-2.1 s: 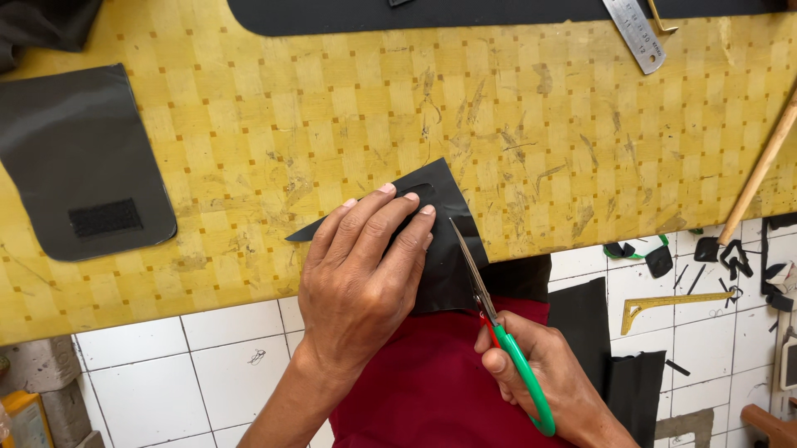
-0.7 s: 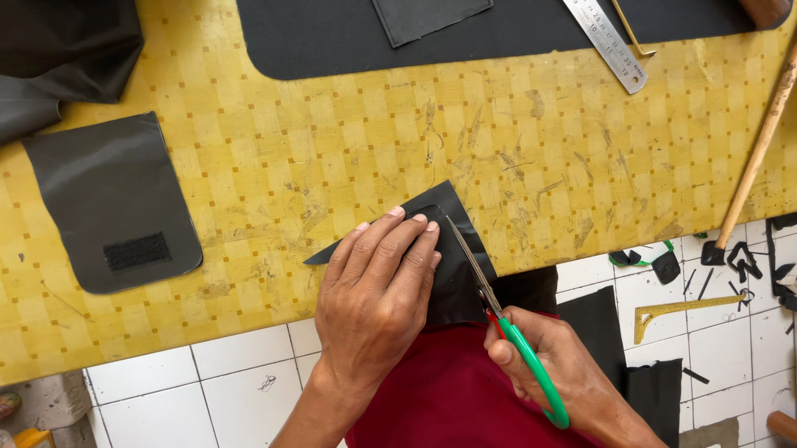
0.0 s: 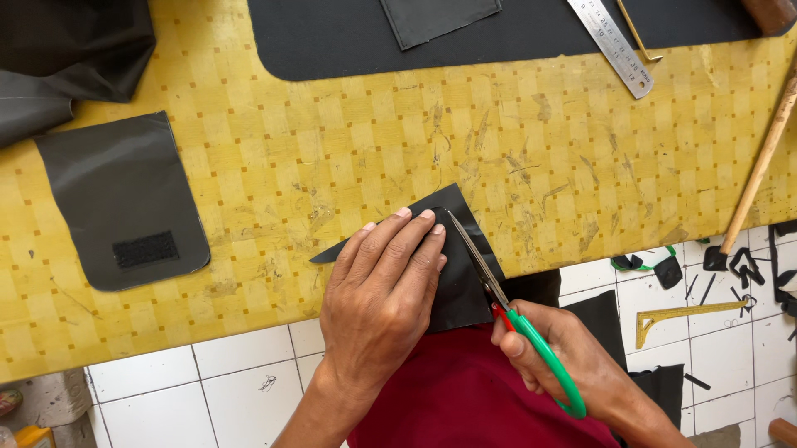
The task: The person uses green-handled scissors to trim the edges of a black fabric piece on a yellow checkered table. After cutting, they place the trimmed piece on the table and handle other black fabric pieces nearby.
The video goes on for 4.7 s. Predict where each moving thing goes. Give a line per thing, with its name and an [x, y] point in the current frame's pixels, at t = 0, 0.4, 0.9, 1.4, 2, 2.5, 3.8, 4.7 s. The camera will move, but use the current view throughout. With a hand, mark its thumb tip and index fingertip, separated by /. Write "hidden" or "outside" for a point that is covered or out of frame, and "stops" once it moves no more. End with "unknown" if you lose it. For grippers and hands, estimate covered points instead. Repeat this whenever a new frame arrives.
green and red handled scissors: [509, 314] [512, 310] [514, 306] [517, 303] [521, 299] [516, 300] [519, 297] [520, 294]
black fabric piece with velcro patch: [427, 264] [424, 266] [421, 266] [418, 266] [412, 269] stops
right hand: [498, 335]/[502, 353] [502, 327]/[508, 349] [505, 325]/[514, 348] [510, 323]/[527, 346] [516, 321]/[531, 340] [511, 323]/[512, 340] [516, 316]/[515, 335] [517, 315]/[515, 334]

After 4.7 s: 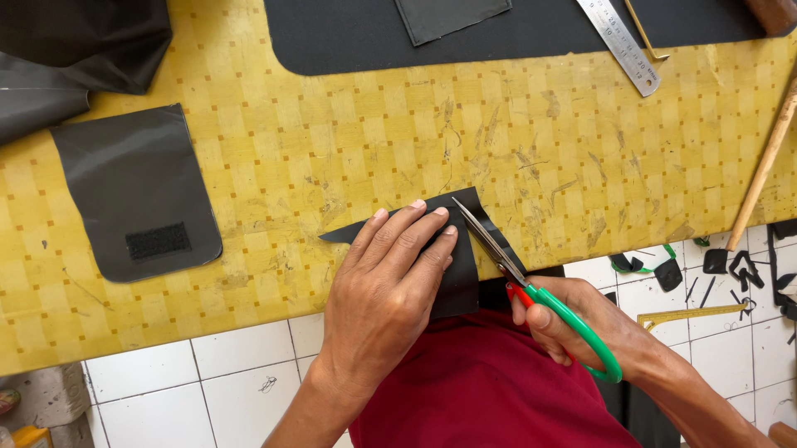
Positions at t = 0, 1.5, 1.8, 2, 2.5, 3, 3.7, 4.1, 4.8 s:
green and red handled scissors: [529, 289] [531, 288] [530, 287] [537, 286] [546, 288] [550, 286] [562, 316] stops
left hand: [446, 250]/[453, 235] [447, 251]/[452, 237] [444, 251]/[452, 236] [445, 252]/[450, 238] [429, 255]/[446, 237] [427, 254]/[443, 248] [459, 258]/[474, 250] [492, 283]/[478, 237] [480, 282]/[478, 240]
right hand: [527, 308]/[524, 329] [527, 308]/[524, 325] [527, 307]/[530, 327] [535, 308]/[543, 326] [539, 307]/[560, 329] [543, 306]/[579, 322] [563, 338]/[557, 356] [552, 334]/[545, 349] [557, 333]/[571, 350]

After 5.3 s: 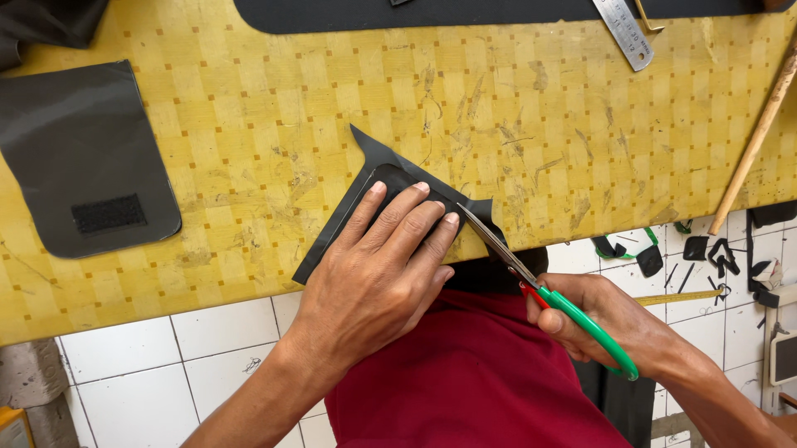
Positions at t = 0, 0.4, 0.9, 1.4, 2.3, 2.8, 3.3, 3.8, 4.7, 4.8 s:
green and red handled scissors: [540, 291] [541, 288] [542, 287] [533, 291] [506, 352] [504, 344] [503, 341] stops
black fabric piece with velcro patch: [382, 238] [380, 235] [379, 233] [380, 234] [381, 267] [382, 263] [386, 265] [388, 269] [396, 270] [396, 270]
left hand: [450, 262]/[452, 224] [449, 264]/[449, 223] [445, 265]/[449, 224] [440, 267]/[451, 234] [447, 275]/[443, 285] [451, 276]/[425, 252] [457, 280]/[433, 257] [460, 284]/[423, 253] [464, 285]/[433, 255] [463, 287]/[430, 254]
right hand: [537, 316]/[555, 333] [536, 314]/[557, 329] [533, 311]/[555, 326] [526, 315]/[550, 330] [498, 378]/[490, 378] [496, 370]/[489, 369] [497, 368]/[486, 363] [493, 364]/[487, 363] stops

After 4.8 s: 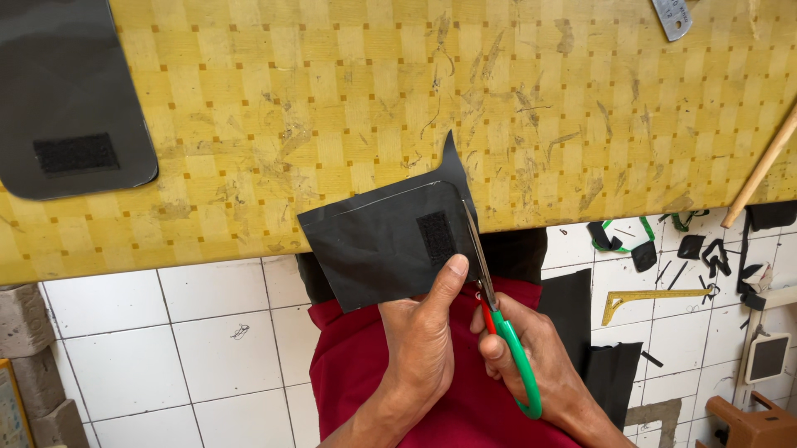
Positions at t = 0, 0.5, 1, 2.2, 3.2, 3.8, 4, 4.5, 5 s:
green and red handled scissors: [497, 314] [497, 311] [495, 307] [509, 297] [517, 291] [531, 285] [535, 283] [539, 283] [501, 336]
black fabric piece with velcro patch: [390, 239] [392, 242] [392, 243] [391, 243] [385, 240] [378, 235] [374, 229] [369, 226] [343, 222]
left hand: [460, 260]/[427, 224] [463, 262]/[428, 229] [463, 264]/[426, 227] [458, 270]/[425, 230] [446, 273]/[406, 222] [432, 277]/[400, 231] [424, 275]/[420, 251] [419, 279]/[418, 260] [398, 291]/[383, 256]
right hand: [486, 339]/[479, 341] [484, 336]/[480, 338] [483, 330]/[478, 336] [504, 322]/[491, 326] [518, 316]/[505, 326] [537, 311]/[530, 320] [541, 308]/[529, 317] [547, 310]/[542, 318] [499, 365]/[490, 364]

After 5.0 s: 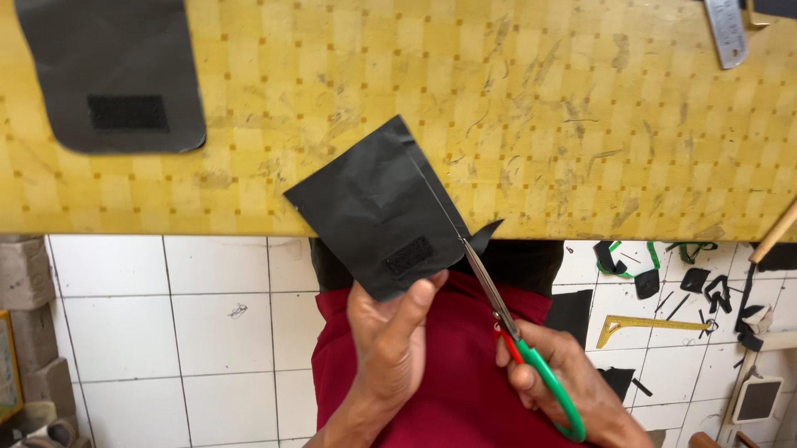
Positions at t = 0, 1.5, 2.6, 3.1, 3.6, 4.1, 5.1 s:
green and red handled scissors: [519, 342] [502, 349] [502, 344] [501, 343] [500, 343] [500, 340] [498, 333]
black fabric piece with velcro patch: [379, 209] [385, 215] [401, 220] [401, 224] [402, 226] [408, 229] [410, 235]
left hand: [427, 284]/[413, 248] [452, 271]/[436, 248] [462, 277]/[445, 254] [462, 281]/[447, 268] [462, 282]/[447, 262] [466, 287]/[452, 267] [471, 295]/[458, 286]
right hand: [518, 371]/[502, 369] [497, 381]/[487, 370] [496, 375]/[486, 365] [495, 375]/[483, 363] [496, 376]/[485, 365] [492, 372]/[488, 367] [487, 362]/[482, 354]

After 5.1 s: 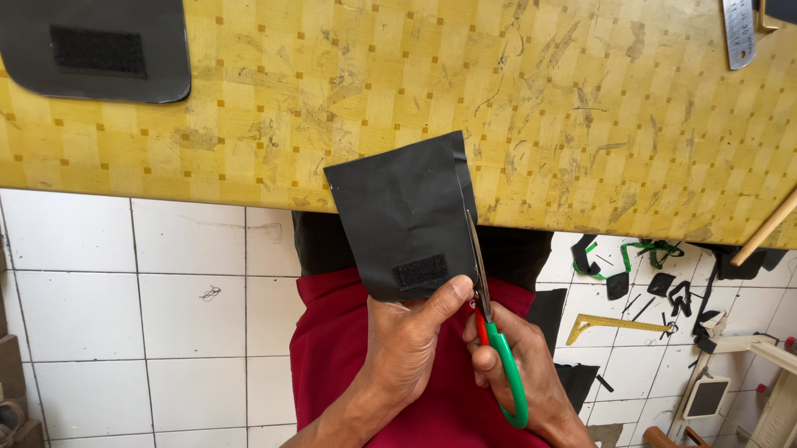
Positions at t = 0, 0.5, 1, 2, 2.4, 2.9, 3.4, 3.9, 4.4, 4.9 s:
green and red handled scissors: [491, 324] [490, 319] [490, 313] [487, 306] [487, 298] [486, 291] [486, 284] [604, 246] [688, 93] [720, 72]
black fabric piece with velcro patch: [408, 218] [409, 225] [407, 229] [410, 238] [412, 241] [414, 245] [413, 246] [263, 205] [472, 137] [454, 137]
left hand: [468, 282]/[455, 273] [473, 288]/[461, 286] [471, 292]/[463, 295] [472, 302]/[470, 294] [474, 303]/[469, 305] [473, 306]/[468, 310] [471, 308]/[469, 290] [339, 244]/[314, 263] [455, 252]/[432, 202] [406, 249]/[393, 208]
right hand: [480, 352]/[472, 345] [479, 348]/[474, 345] [478, 345]/[475, 340] [475, 336]/[458, 325] [473, 328]/[457, 317] [473, 321]/[457, 310] [472, 312]/[445, 294] [565, 277]/[584, 268] [647, 142]/[691, 113] [448, 171]/[458, 83]

